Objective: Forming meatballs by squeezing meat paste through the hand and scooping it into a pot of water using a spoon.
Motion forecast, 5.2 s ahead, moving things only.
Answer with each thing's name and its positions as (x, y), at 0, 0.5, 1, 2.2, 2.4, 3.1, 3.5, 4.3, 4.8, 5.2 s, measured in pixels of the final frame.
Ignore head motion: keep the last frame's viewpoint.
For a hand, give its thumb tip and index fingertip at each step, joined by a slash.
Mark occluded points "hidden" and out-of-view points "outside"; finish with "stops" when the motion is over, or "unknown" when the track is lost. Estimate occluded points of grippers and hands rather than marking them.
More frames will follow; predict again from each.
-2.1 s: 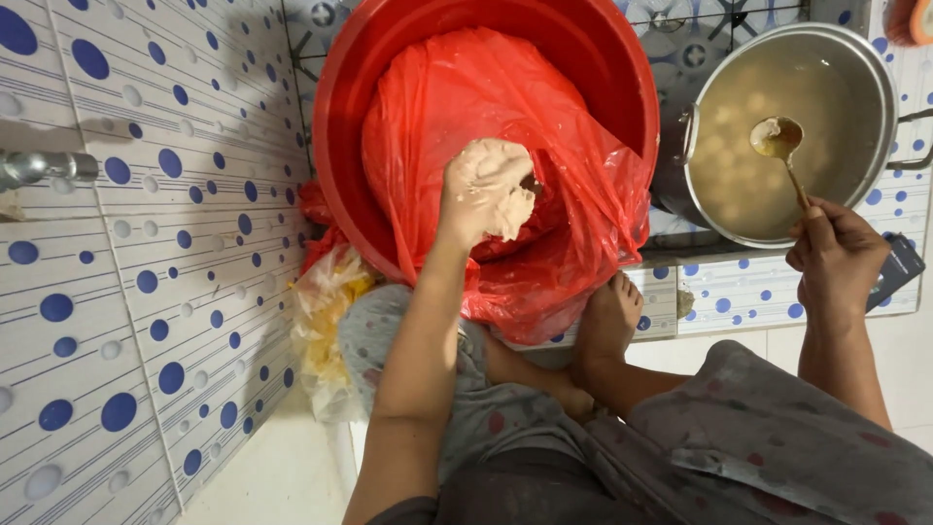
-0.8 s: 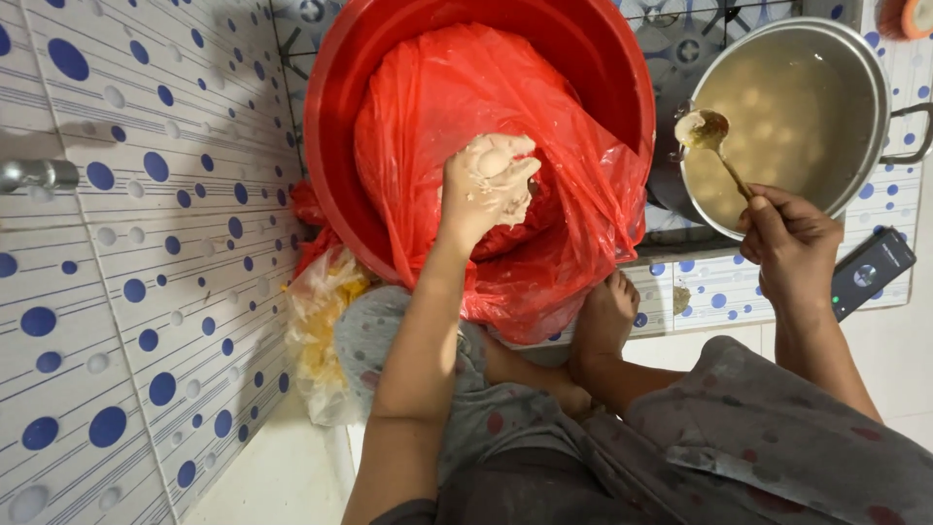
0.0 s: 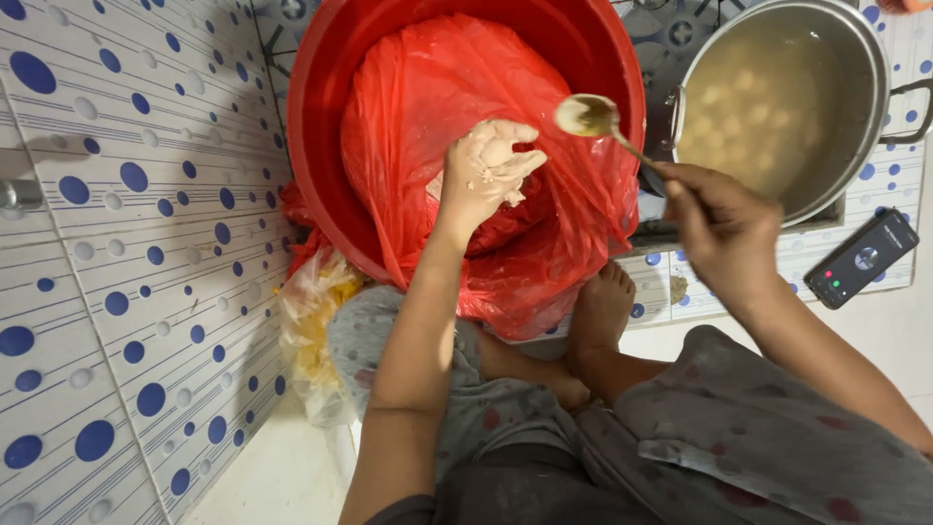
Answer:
gold metal spoon: (615, 136) (531, 150) (693, 142) (780, 125) (785, 132) (813, 132) (802, 119) (779, 123) (742, 120) (630, 144)
handful of pale meat paste: (493, 159) (487, 160) (496, 171) (486, 192) (482, 184) (499, 188) (497, 176) (494, 175) (499, 174) (503, 167)
pale meatball: hidden (493, 146) (670, 115) hidden hidden hidden hidden hidden hidden hidden
left hand: (522, 167)/(511, 141) (514, 147)/(506, 149) (526, 173)/(510, 168) (489, 172)/(499, 194) (491, 165)/(484, 157) (506, 146)/(512, 155) (506, 164)/(503, 160) (522, 173)/(518, 162) (527, 163)/(509, 175) (549, 169)/(530, 141)
right hand: (677, 191)/(667, 169) (583, 196)/(567, 181) (728, 183)/(719, 210) (802, 166)/(797, 152) (801, 175)/(796, 162) (835, 180)/(827, 172) (829, 171)/(817, 162) (807, 170)/(798, 162) (777, 170)/(766, 160) (682, 201)/(673, 177)

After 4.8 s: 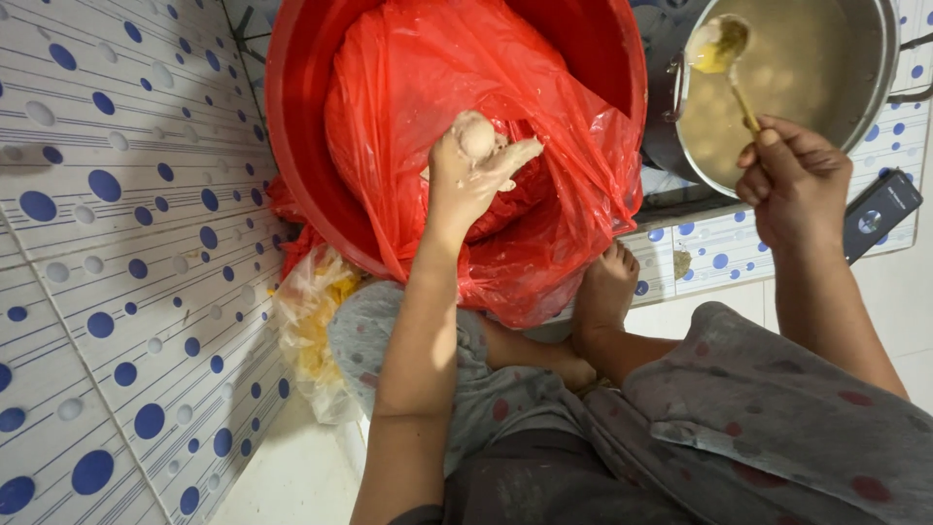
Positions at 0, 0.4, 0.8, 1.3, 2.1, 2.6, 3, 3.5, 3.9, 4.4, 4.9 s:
gold metal spoon: (732, 80) (615, 111) (535, 129) (625, 134) (851, 46) (783, 57) (787, 70) (734, 77) (732, 75) (713, 90) (709, 88)
handful of pale meat paste: (480, 150) (483, 142) (479, 149) (479, 156) (475, 154) (437, 147) (451, 151) (447, 165) (442, 160) (440, 174) (441, 176)
pale meatball: (477, 139) (483, 137) (481, 132) (599, 106) hidden hidden hidden hidden hidden hidden hidden
left hand: (508, 137)/(490, 151) (531, 142)/(510, 113) (522, 124)/(506, 135) (512, 149)/(493, 153) (493, 169)/(474, 168) (434, 135)/(423, 101) (473, 123)/(456, 129) (462, 149)/(456, 137) (455, 158)/(447, 125) (470, 167)/(457, 147) (462, 177)/(454, 154)
right hand: (769, 132)/(758, 122) (671, 169)/(661, 144) (591, 175)/(572, 160) (673, 175)/(662, 175) (860, 95)/(850, 81) (808, 111)/(801, 99) (813, 118)/(804, 108) (768, 129)/(765, 114) (769, 127)/(762, 113) (748, 134)/(740, 123) (747, 136)/(736, 122)

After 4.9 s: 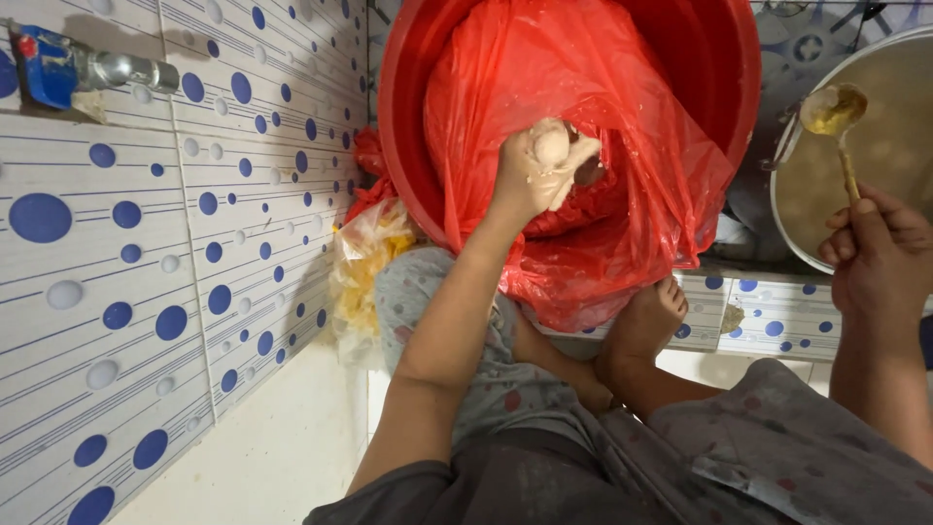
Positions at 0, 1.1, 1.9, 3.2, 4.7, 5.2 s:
gold metal spoon: (843, 144) (823, 144) (689, 169) (687, 151) hidden outside
handful of pale meat paste: (551, 160) (557, 153) (585, 150) (592, 145) (538, 158) (561, 160)
pale meatball: (551, 147) (559, 139) (580, 139) (597, 136) hidden hidden
left hand: (570, 167)/(571, 142) (592, 150)/(580, 140) (618, 148)/(602, 140) (640, 154)/(628, 132) (540, 174)/(542, 163) (574, 172)/(580, 156)
right hand: (868, 203)/(861, 186) (854, 204)/(847, 183) (737, 230)/(729, 205) (737, 224)/(734, 188) (916, 242)/outside outside

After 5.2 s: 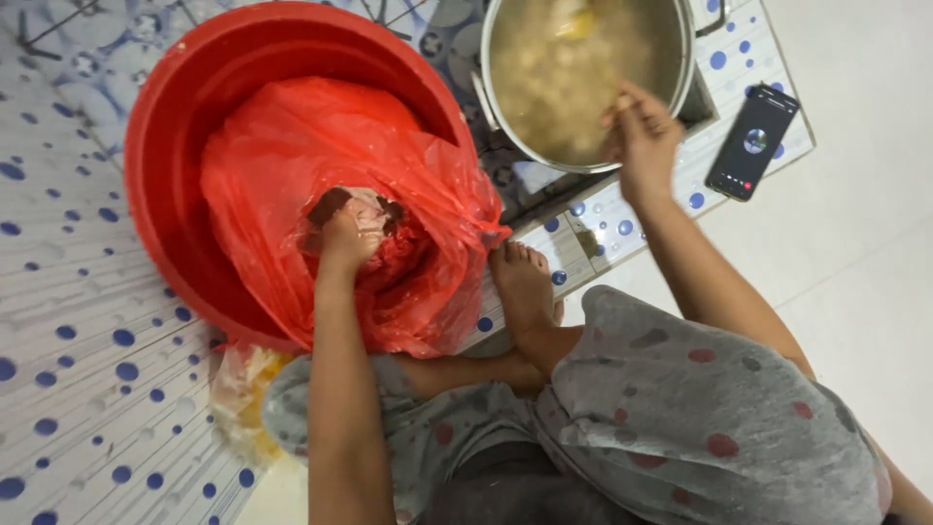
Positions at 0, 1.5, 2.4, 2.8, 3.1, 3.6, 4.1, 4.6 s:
gold metal spoon: (592, 51) (536, 69) (479, 96) (420, 139) (366, 205) (383, 222) (565, 68) (591, 73)
handful of pale meat paste: (359, 225) (341, 236) (343, 233) (338, 235) (348, 235) (360, 229) (347, 218) (342, 226)
pale meatball: hidden (332, 223) (339, 225) (342, 224) (345, 223) (367, 217) (537, 43) hidden
left hand: (376, 227)/(372, 210) (356, 220)/(342, 215) (353, 220)/(343, 211) (371, 217)/(352, 207) (385, 219)/(359, 211) (374, 207)/(366, 203) (365, 199)/(364, 210) (365, 192)/(352, 202)
right hand: (620, 103)/(617, 85) (576, 114)/(562, 104) (529, 136)/(515, 126) (485, 173)/(468, 159) (449, 227)/(414, 217) (448, 242)/(426, 236) (600, 104)/(589, 101) (625, 128)/(613, 122)

